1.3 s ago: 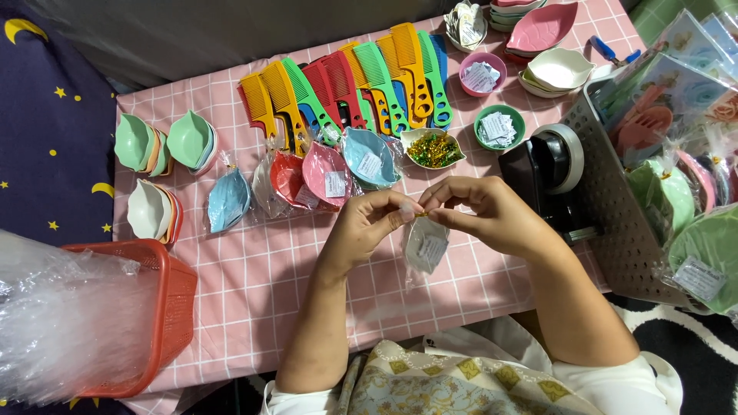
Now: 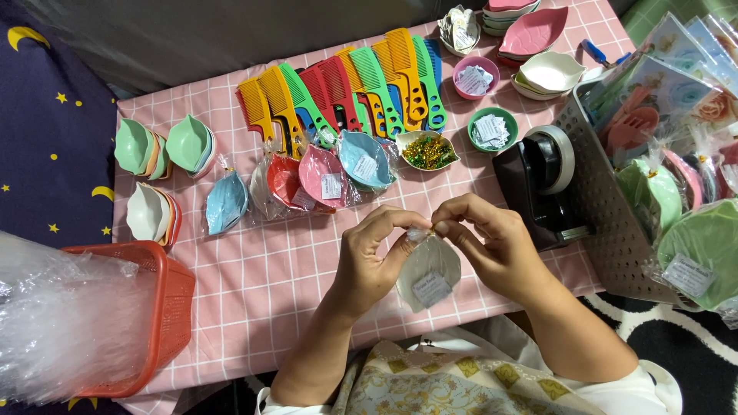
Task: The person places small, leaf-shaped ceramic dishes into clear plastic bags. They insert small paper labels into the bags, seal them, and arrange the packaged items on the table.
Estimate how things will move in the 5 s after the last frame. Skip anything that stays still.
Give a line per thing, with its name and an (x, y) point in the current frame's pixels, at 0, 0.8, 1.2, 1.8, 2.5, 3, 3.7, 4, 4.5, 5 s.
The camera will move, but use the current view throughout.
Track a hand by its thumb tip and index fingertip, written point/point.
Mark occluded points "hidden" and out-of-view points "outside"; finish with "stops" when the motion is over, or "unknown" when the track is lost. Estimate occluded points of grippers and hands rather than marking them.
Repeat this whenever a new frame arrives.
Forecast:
white leaf-shaped dish in a clear bag with label: (429, 272) (417, 237) (411, 216) (407, 207) (440, 223) (439, 224) (438, 226) (440, 228) (217, 203) (234, 189)
left hand: (421, 231)/(430, 225) (422, 199)/(418, 191) (397, 173)/(405, 171) (384, 171)/(379, 171) (432, 222)/(417, 189) (450, 257)/(434, 217) (453, 257)/(434, 217) (427, 246)/(426, 222) (194, 220)/(196, 199) (202, 201)/(204, 190)
right hand: (438, 221)/(431, 226) (423, 198)/(421, 199) (411, 169)/(407, 167) (398, 202)/(395, 189) (432, 203)/(441, 212) (428, 266)/(435, 207) (428, 262)/(434, 209) (466, 230)/(469, 192) (477, 213)/(472, 203) (473, 210)/(471, 204)

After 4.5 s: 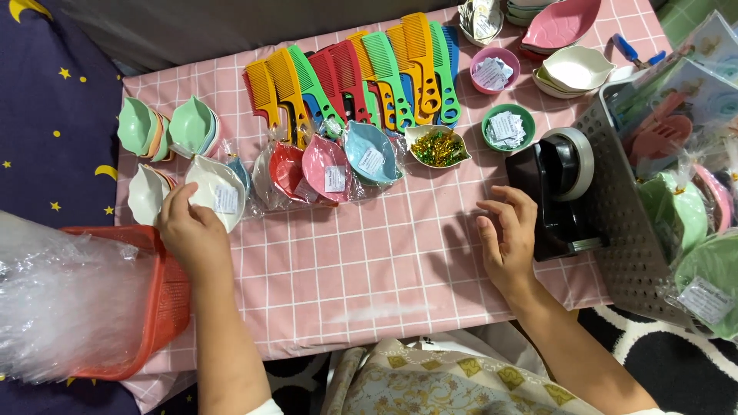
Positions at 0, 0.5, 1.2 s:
white leaf-shaped dish in a clear bag with label: (216, 193) (232, 180) (232, 180)
left hand: (193, 208)/(195, 186) (201, 189)/(203, 178) (337, 216)/(355, 206)
right hand: (482, 218)/(479, 206) (479, 214)/(477, 207) (475, 248)/(474, 228)

